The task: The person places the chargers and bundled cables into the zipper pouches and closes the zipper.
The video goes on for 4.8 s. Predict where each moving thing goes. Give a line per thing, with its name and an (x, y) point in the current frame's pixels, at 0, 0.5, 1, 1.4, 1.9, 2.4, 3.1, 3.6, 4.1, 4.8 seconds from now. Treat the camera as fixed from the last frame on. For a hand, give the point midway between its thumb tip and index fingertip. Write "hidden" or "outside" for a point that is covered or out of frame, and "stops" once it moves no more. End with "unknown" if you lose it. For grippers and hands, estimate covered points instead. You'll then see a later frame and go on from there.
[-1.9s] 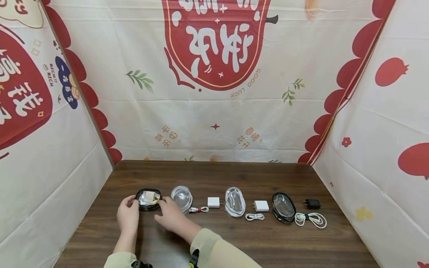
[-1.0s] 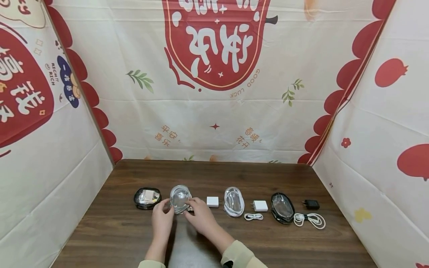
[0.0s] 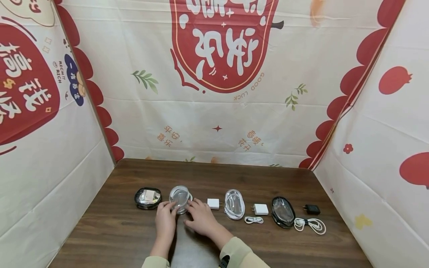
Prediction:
clear zipper pouch with gray trim: (180, 199) (178, 201) (179, 202) (180, 203) (181, 204) (181, 207) (187, 210) stops
bundled white cable with red tie: hidden hidden hidden (195, 213) (198, 213) (200, 215) (197, 206) (187, 210) stops
left hand: (183, 205) (177, 202) (173, 200) (174, 200) (176, 199) (176, 201) (182, 204) stops
right hand: (192, 214) (188, 218) (188, 222) (198, 213) (211, 211) (215, 214) (209, 201) (201, 203) (201, 206) (210, 200)

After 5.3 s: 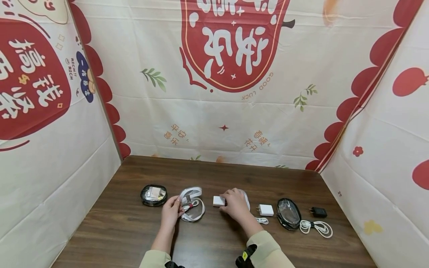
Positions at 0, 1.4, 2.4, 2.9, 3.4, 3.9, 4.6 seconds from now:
white charger block: (219, 201) (201, 214) stops
left hand: (187, 199) (196, 199) (196, 198) (196, 202) (192, 204) (196, 203) (197, 205)
right hand: (226, 202) (211, 213) (209, 213) (213, 204) (201, 206) (201, 213) (201, 215)

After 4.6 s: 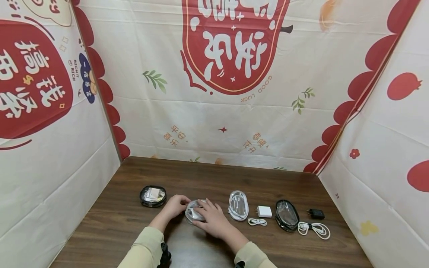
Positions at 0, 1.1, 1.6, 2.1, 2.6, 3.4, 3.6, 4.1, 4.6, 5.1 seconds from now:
left hand: (196, 206) (194, 206) (191, 206) (188, 209) (186, 213) (192, 211) (193, 209) (192, 211) (193, 213) (193, 216)

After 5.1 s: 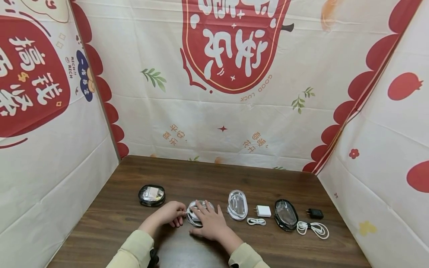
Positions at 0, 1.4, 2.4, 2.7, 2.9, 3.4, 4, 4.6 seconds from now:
left hand: (192, 216) (196, 209) (195, 208) (194, 211) (194, 214) (196, 213) (195, 204) (194, 205)

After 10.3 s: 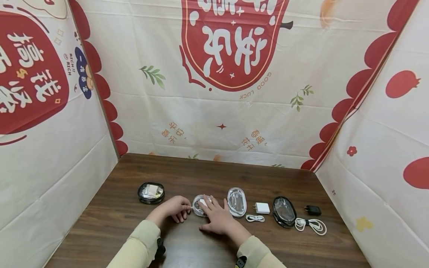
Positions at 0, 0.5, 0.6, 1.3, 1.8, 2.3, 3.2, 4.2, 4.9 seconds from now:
clear zipper pouch with gray trim: (203, 205) (204, 206) (203, 205) (202, 204) (203, 204) (203, 204) (202, 205) (203, 206) (196, 198)
white charger block: (203, 203) (204, 203) (203, 202) (203, 202) (203, 201) (203, 201) hidden (204, 204) (196, 196)
left hand: (197, 210) (199, 214) (199, 214) (196, 205) (196, 204) (197, 206) (199, 210) (198, 201) (190, 198)

